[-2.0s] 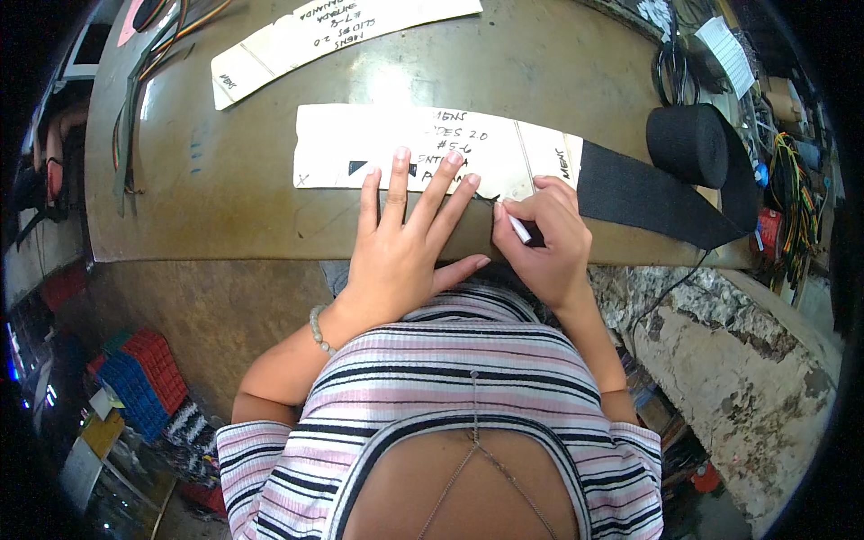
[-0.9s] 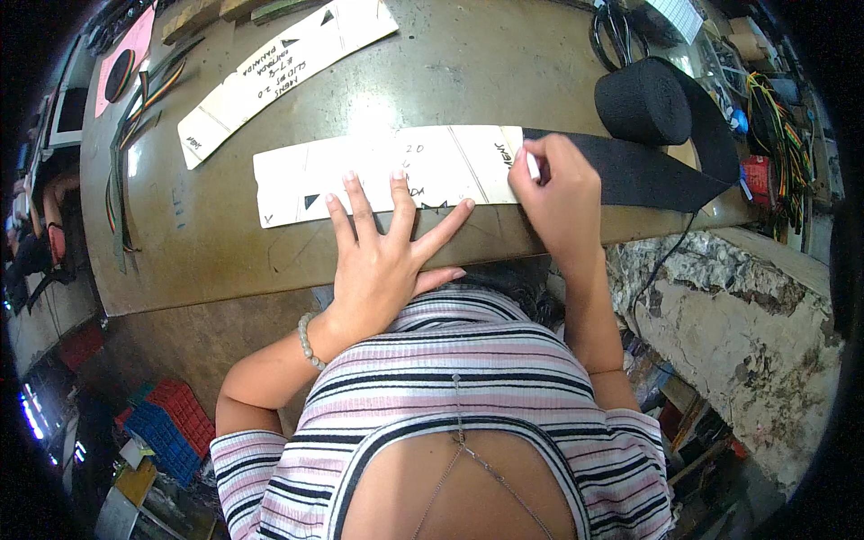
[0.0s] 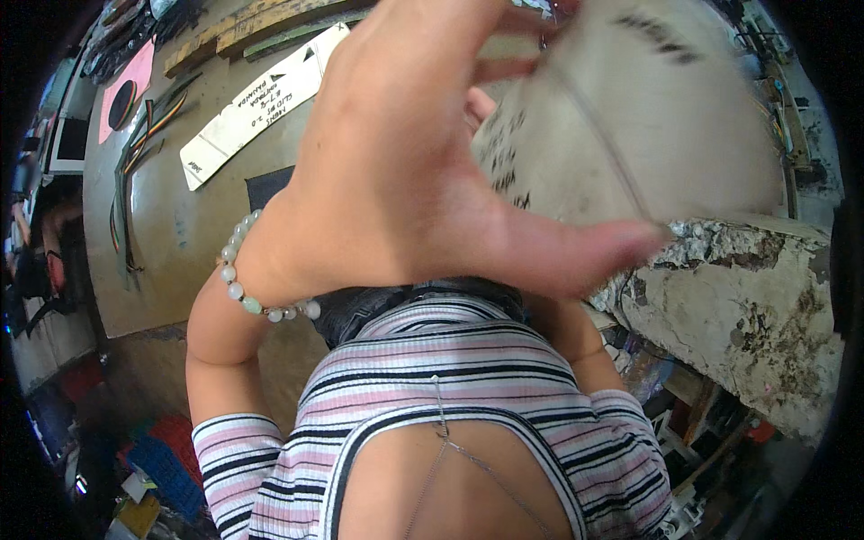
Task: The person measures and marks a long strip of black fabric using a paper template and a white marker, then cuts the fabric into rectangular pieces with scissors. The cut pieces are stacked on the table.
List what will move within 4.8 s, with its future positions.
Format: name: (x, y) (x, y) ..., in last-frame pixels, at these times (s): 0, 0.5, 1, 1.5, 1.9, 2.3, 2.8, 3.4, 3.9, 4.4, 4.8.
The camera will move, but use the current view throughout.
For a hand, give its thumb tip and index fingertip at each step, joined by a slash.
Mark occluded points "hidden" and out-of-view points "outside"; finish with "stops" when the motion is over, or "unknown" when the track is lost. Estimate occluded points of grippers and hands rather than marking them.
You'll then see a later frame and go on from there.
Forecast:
cream and yellow paper template #5-6: (567, 148) (360, 143) (417, 182) (419, 187) (418, 188) (421, 185) (420, 190) (416, 192) (410, 196) stops
white marker: (545, 156) (482, 141) (436, 189) (533, 173) (534, 175) (437, 217) (412, 253) (470, 216) (516, 194) (498, 216) (538, 159)
long black fabric strip with rolled end: (270, 189) (270, 189) (256, 240) (272, 230) stops
left hand: (544, 175)/outside (371, 188)/(366, 162) (267, 232)/(266, 210) (329, 253)/(319, 209) (324, 254)/(319, 213) (345, 231)/(331, 216) (352, 231)/(371, 187) (392, 215)/(399, 183) (421, 206)/(425, 179) (435, 210)/(470, 169) (462, 217)/(468, 168)
right hand: (446, 212)/(501, 101) (445, 197)/(472, 149) (418, 231)/(427, 174) (503, 211)/(530, 174) (508, 209)/(527, 171) (440, 217)/(444, 209) (397, 254)/(403, 250) (456, 213)/(468, 212) (493, 199)/(504, 198) (490, 210)/(503, 216) (530, 156)/(534, 157)

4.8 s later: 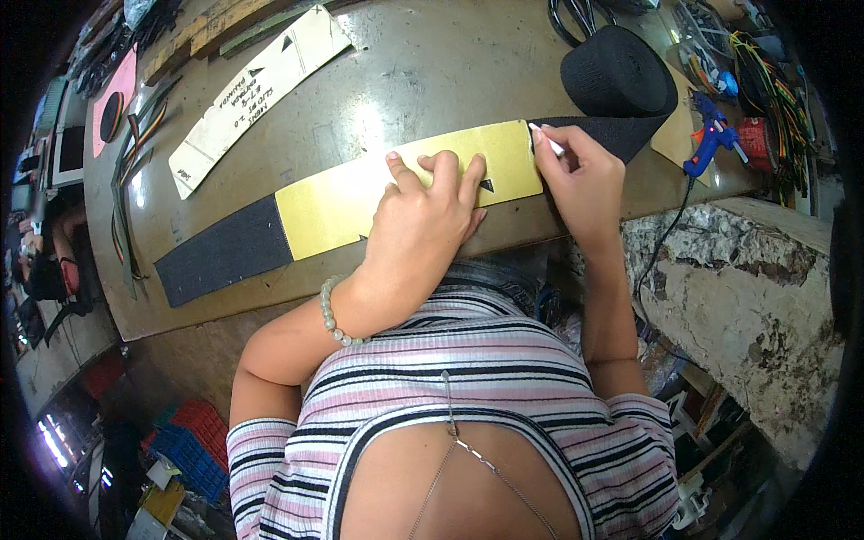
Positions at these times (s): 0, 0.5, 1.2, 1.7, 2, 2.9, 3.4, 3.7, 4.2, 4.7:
cream and yellow paper template #5-6: (409, 185) (409, 182) outside (408, 196) (317, 57) (297, 74) stops
cream and yellow paper template #7-8: (254, 94) (254, 94) (254, 94) (237, 103) (67, 218) (423, 202) (503, 162) (511, 168) (469, 150) (575, 108)
white marker: (551, 142) (667, 183) (512, 42) (506, 130) outside (545, 106) hidden hidden hidden hidden
long black fabric strip with rolled end: (265, 235) (265, 235) (265, 235) (265, 235) (265, 235) (285, 224) (271, 204) (288, 203) (259, 192) (254, 197)
bunch of olive and striped straps: (127, 169) (127, 169) (127, 169) (127, 169) (127, 169) (127, 169) (127, 169) (128, 154) (120, 152) (120, 152)
left hand: (467, 207)/(471, 155) (480, 199)/(480, 153) (296, 78)/(237, 16) (224, 135)/(202, 139) (103, 187)/(113, 169) (365, 184)/(342, 191) (196, 209)/(179, 217) (135, 205)/(118, 202) (278, 210)/(262, 174) (231, 224)/(213, 191)
right hand: (542, 139)/(547, 140) (658, 193)/(649, 189) (439, 116)/(493, 64) (476, 168)/(511, 151) (385, 27)/(441, 14) (516, 115)/(537, 121) (591, 107)/(610, 120) (609, 124)/(626, 140) (567, 101)/(594, 108) (659, 101)/(677, 118)

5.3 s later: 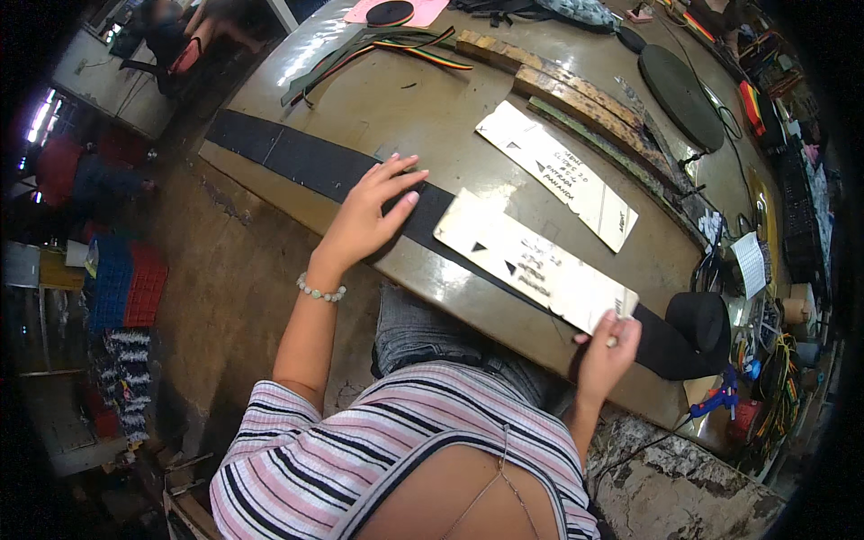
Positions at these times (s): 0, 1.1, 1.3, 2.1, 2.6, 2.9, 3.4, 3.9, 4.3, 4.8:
cream and yellow paper template #7-8: (536, 263) (564, 291) (564, 295) (547, 284) stops
white marker: (612, 337) (632, 341) (634, 347) (638, 340) (638, 343) (635, 342) (635, 340) (544, 295) hidden hidden
long black fabric strip with rolled end: (421, 213) (454, 228) stops
left hand: (415, 204)/(423, 175) (468, 282)/(479, 255) (469, 283)/(482, 254) (452, 268)/(488, 224) (450, 268)/(477, 244) (460, 271)/(475, 254) (510, 365)/(556, 312) (497, 324)/(543, 305) (506, 322)/(541, 302) (507, 325)/(526, 286)
right hand: (618, 317)/(615, 335) (602, 358)/(631, 344) (606, 362)/(633, 346) (608, 354)/(632, 328) (606, 356)/(631, 334) (604, 356)/(630, 338) (617, 343)/(638, 338) (544, 300)/(548, 291) (544, 288)/(545, 282) (515, 273)/(516, 269)

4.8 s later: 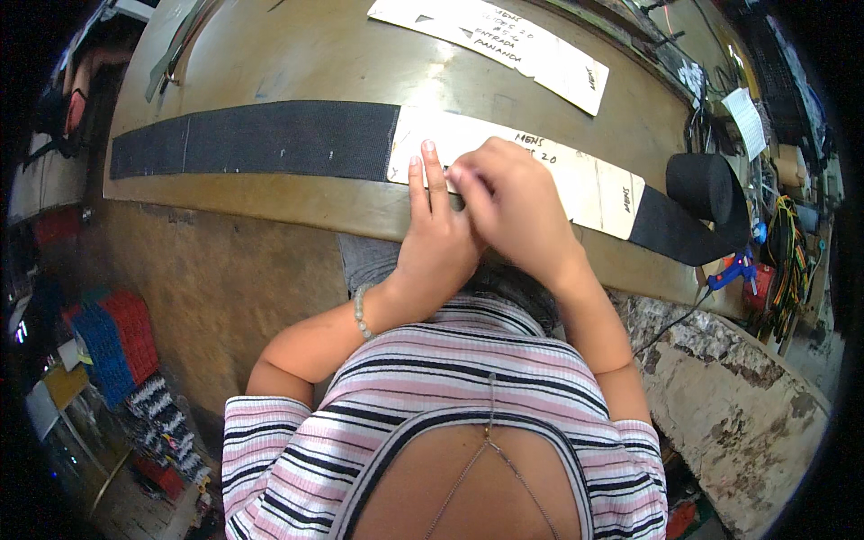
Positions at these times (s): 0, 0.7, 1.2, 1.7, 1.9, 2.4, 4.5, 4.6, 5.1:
cream and yellow paper template #7-8: (520, 163) (514, 174) (514, 174) (508, 173) (507, 172) (509, 164) (657, 202) (666, 236) (716, 299)
white marker: hidden (557, 244) (568, 248) (603, 219) (643, 210) (628, 200) (660, 250) (662, 250) (687, 242)
long black fabric strip with rolled end: (374, 140) (374, 140) (374, 140) (374, 140) (374, 140) (374, 140) (374, 140) (374, 140) (453, 152)
left hand: (483, 230)/(492, 178) (455, 237)/(532, 202) (480, 257)/(528, 205) (556, 218)/(584, 168) (562, 225)/(583, 167) (555, 222)/(584, 161) (598, 260)/(629, 172) (608, 277)/(643, 198) (588, 205)/(591, 156)
right hand: (472, 169)/(472, 164) (545, 235)/(553, 231) (562, 234)/(569, 242) (604, 213)/(606, 222) (637, 199)/(636, 205) (627, 190)/(631, 196) (674, 245)/(668, 220) (675, 247)/(660, 213) (751, 271)/(730, 258)

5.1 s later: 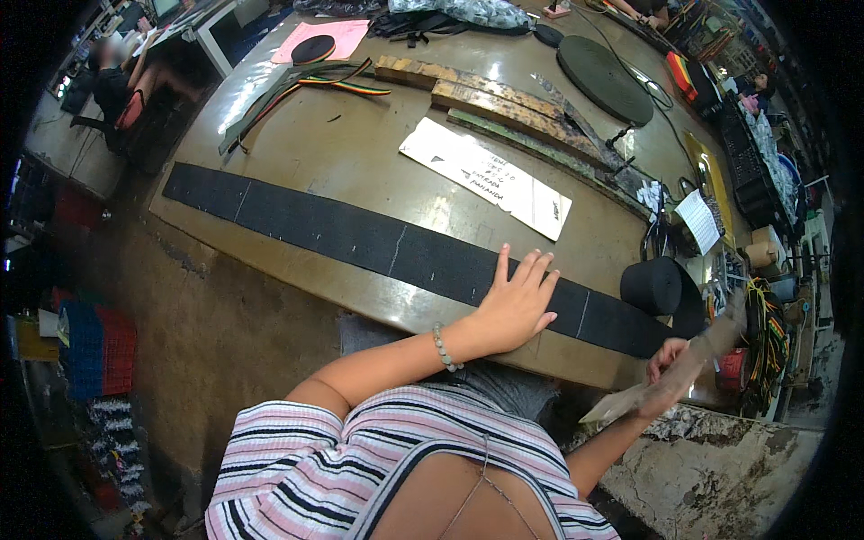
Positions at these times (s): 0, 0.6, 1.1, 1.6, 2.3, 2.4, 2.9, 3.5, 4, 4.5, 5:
cream and yellow paper template #7-8: (668, 378) (613, 322) (652, 330) (498, 289) (481, 285) (480, 286) (480, 285) (487, 286) stops
white marker: (645, 336) (667, 328) (707, 359) (506, 246) (579, 323) (579, 325) (576, 328) (472, 322) (459, 328) (518, 318) (520, 331)
long black fabric strip with rolled end: (445, 267) (403, 258) (402, 261) (385, 257) (348, 244) stops
left hand: (551, 314)/(555, 274) (393, 270)/(406, 225) (327, 241)/(342, 197) (387, 278)/(394, 243) (395, 285)/(409, 253) (393, 285)/(407, 254) (386, 287)/(406, 263) (431, 282)/(429, 266) (429, 284)/(429, 266) (431, 285)/(448, 268) (465, 319)/(492, 306)
right hand: (699, 345)/(680, 341) (658, 323)/(659, 328) (688, 338)/(691, 348) (495, 248)/(516, 254) (542, 338)/(578, 318) (542, 338)/(577, 320) (541, 338)/(576, 326) (463, 325)/(470, 319) (453, 321)/(463, 324) (499, 315)/(508, 317) (511, 326)/(518, 326)

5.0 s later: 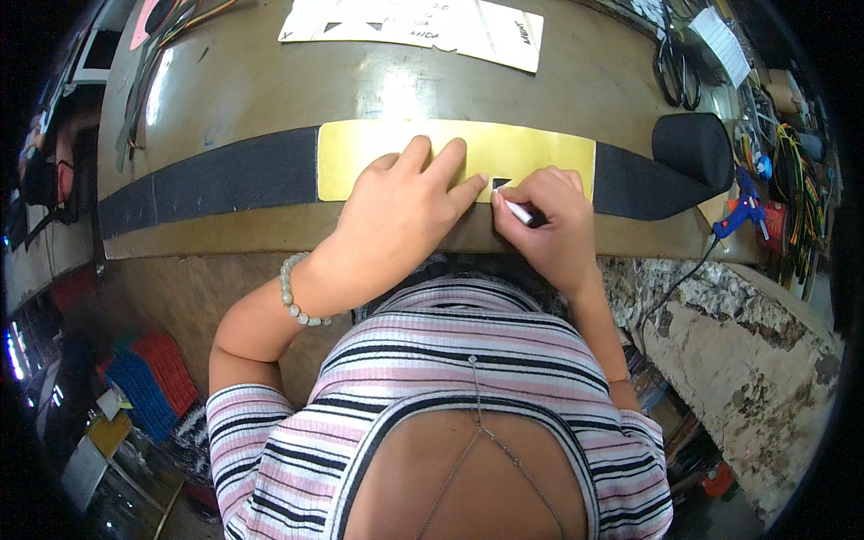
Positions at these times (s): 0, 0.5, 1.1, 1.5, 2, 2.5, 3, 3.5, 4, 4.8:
cream and yellow paper template #5-6: (412, 24) (412, 24) (412, 24) (412, 24) (412, 24) (412, 24) (387, 38) (404, 29) hidden hidden
cream and yellow paper template #7-8: (456, 162) (459, 164) (461, 163) (462, 163) (450, 138) (394, 13) (381, 37) (405, 23) hidden hidden
white marker: (516, 209) (554, 210) (609, 157) (645, 227) (621, 174) (614, 177) (616, 49) (624, 32) stops
long black fabric strip with rolled end: (297, 166) (297, 166) (297, 166) (297, 166) (297, 166) (297, 166) (297, 166) (297, 166) (369, 166) (503, 114)
left hand: (440, 208)/(472, 180) (489, 192)/(526, 161) (514, 199)/(527, 167) (512, 202)/(529, 166) (514, 178)/(529, 135) (438, 70)/outside (430, 83)/(417, 8) (320, 171)/(256, 74) (352, 189)/(331, 149) (529, 211)/(577, 103)
right hand: (505, 198)/(514, 196) (544, 201)/(552, 201) (599, 153)/(603, 148) (625, 217)/(632, 209) (620, 167)/(612, 165) (608, 161)/(604, 162) (600, 40)/(606, 27) outside unknown

